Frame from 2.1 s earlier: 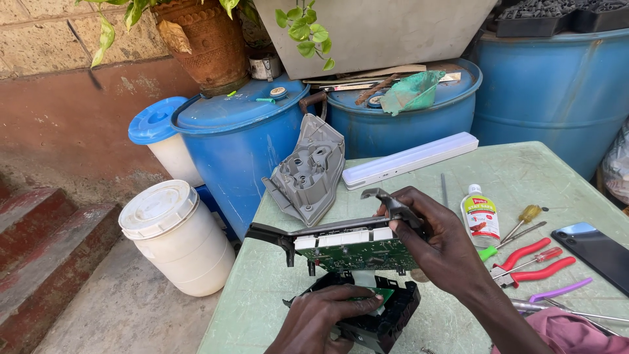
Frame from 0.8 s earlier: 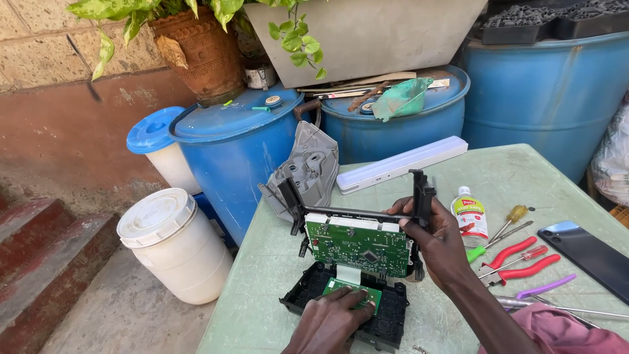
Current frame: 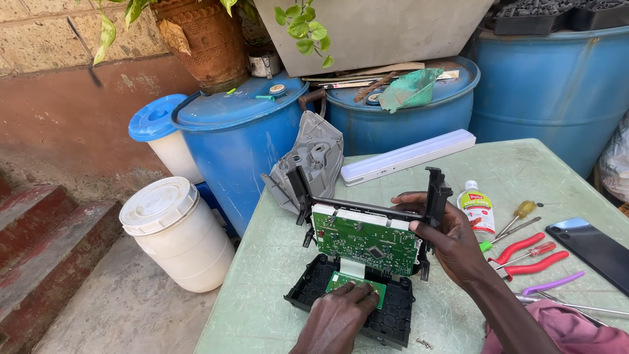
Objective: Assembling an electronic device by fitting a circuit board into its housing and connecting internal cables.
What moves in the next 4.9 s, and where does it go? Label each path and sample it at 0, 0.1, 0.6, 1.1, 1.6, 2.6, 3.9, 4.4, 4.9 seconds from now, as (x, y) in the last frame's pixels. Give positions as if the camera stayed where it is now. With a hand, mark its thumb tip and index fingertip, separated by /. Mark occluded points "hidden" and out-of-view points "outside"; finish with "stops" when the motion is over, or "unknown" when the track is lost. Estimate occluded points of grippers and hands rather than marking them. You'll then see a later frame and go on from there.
car control panel with large green circuit board: (365, 236) (365, 236) (367, 235) (370, 235) (377, 231) (320, 232) (312, 296) stops
black plastic housing: (359, 306) (358, 306) (358, 305) (358, 302) (359, 302) (331, 285) hidden hidden (308, 331)
small green circuit board: (356, 289) (356, 289) (356, 289) (357, 288) (359, 287) (331, 274) hidden hidden hidden
long white LED lamp: (409, 156) (409, 156) (409, 156) (409, 156) (409, 156) (409, 156) (411, 157) (378, 194) (375, 211)
left hand: (365, 321)/(379, 295) (359, 316)/(379, 294) (365, 332)/(380, 295) (363, 335)/(383, 294) (359, 322)/(383, 295) (355, 316)/(352, 277) unknown
right hand: (409, 224)/(403, 201) (408, 224)/(400, 202) (411, 214)/(403, 199) (410, 227)/(410, 182) (417, 231)/(419, 190) (360, 229)/(347, 203) (386, 178)/(377, 153) (361, 217)/(343, 201) (343, 251)/(324, 223)

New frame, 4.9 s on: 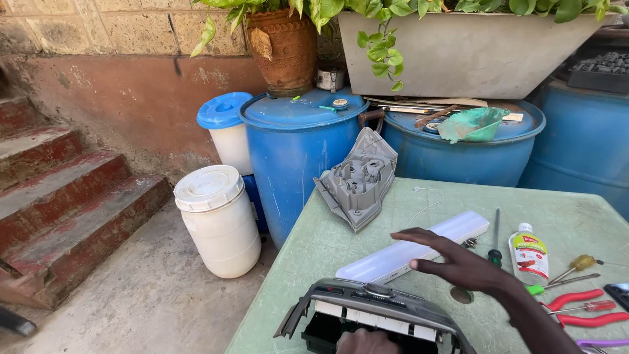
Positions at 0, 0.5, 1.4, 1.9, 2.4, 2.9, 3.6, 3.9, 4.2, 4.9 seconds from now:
car control panel with large green circuit board: (374, 306) (376, 299) (379, 273) stops
black plastic housing: (354, 334) (372, 342) (380, 346) (378, 348) (376, 352) outside (381, 353) (380, 353) (379, 352) (375, 350)
left hand: outside (386, 345)/(391, 348) outside/(390, 344) (398, 352)/(391, 332) (398, 353)/(384, 332) outside/(380, 340) outside/(353, 339) (348, 338)/(345, 333) (340, 349)/(351, 329) (339, 348)/(352, 335)
right hand: (410, 265)/(392, 236) (454, 310)/(423, 284) (446, 277)/(451, 239) outside/(410, 326) outside/(400, 344) outside/(398, 347) outside/(407, 348) outside/(406, 346) outside/(403, 344) outside/(402, 344)

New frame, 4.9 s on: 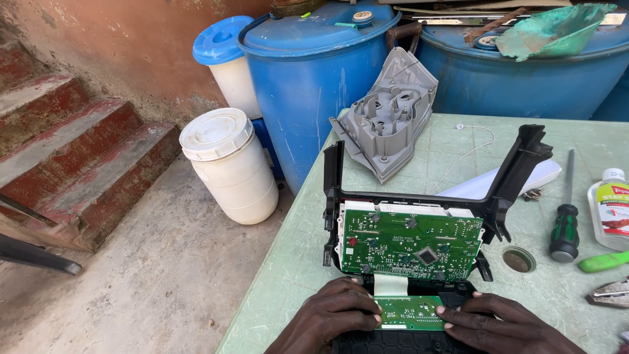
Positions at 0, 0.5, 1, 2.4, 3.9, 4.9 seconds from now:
black plastic housing: (408, 331) (412, 332) (413, 332) (416, 336) stops
left hand: outside/(382, 328) outside/(384, 328) outside/(386, 324) (377, 345)/(401, 328) outside/(422, 322) outside/(425, 322)
right hand: outside/(443, 327) outside/(444, 308) (483, 347)/(438, 311) (456, 325)/(434, 316) outside/(516, 291) outside

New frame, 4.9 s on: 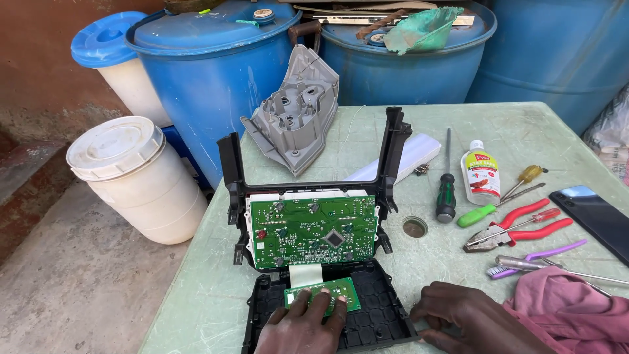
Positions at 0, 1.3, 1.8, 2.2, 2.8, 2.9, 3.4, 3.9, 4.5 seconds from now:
left hand: (352, 349)/(342, 301) (343, 321)/(340, 299) (342, 321)/(340, 298) (338, 318)/(340, 300) (339, 314)/(337, 302) (334, 318)/(336, 302) (336, 317)/(337, 305) (335, 320)/(339, 299) (341, 327)/(344, 296)
right hand: (416, 332)/(415, 332) (350, 300)/(352, 307) (348, 302)/(352, 311) (351, 304)/(358, 309) (340, 303)/(358, 308) (333, 294)/(361, 304) (349, 303)/(356, 315) (411, 279)/(406, 284) (414, 303)/(418, 309)

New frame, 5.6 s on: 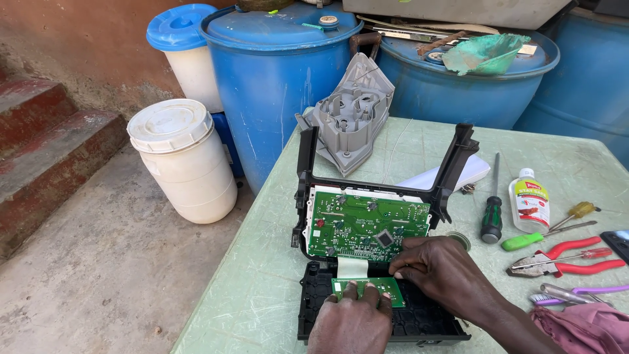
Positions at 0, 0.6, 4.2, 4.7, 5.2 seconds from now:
black plastic housing: (378, 305) (378, 305) (358, 290) (358, 297) (360, 291)
small green circuit board: (368, 292) (369, 293) (359, 296) (357, 303) hidden
left hand: (381, 314)/(380, 295) (380, 310)/(378, 295) (382, 292)/(385, 288) (383, 300)/(387, 296) unknown

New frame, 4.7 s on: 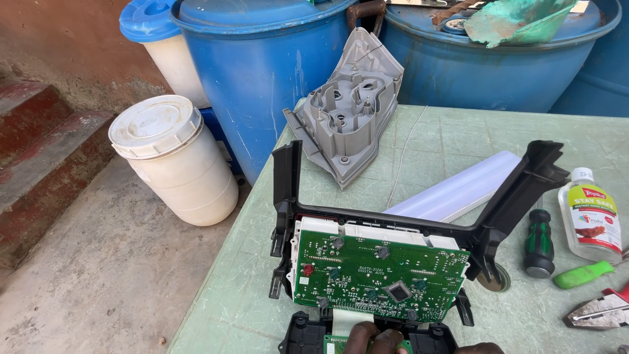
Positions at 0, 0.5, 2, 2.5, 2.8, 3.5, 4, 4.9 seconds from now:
black plastic housing: (369, 338) (370, 338) outside stops
small green circuit board: (368, 346) hidden outside outside outside outside stops

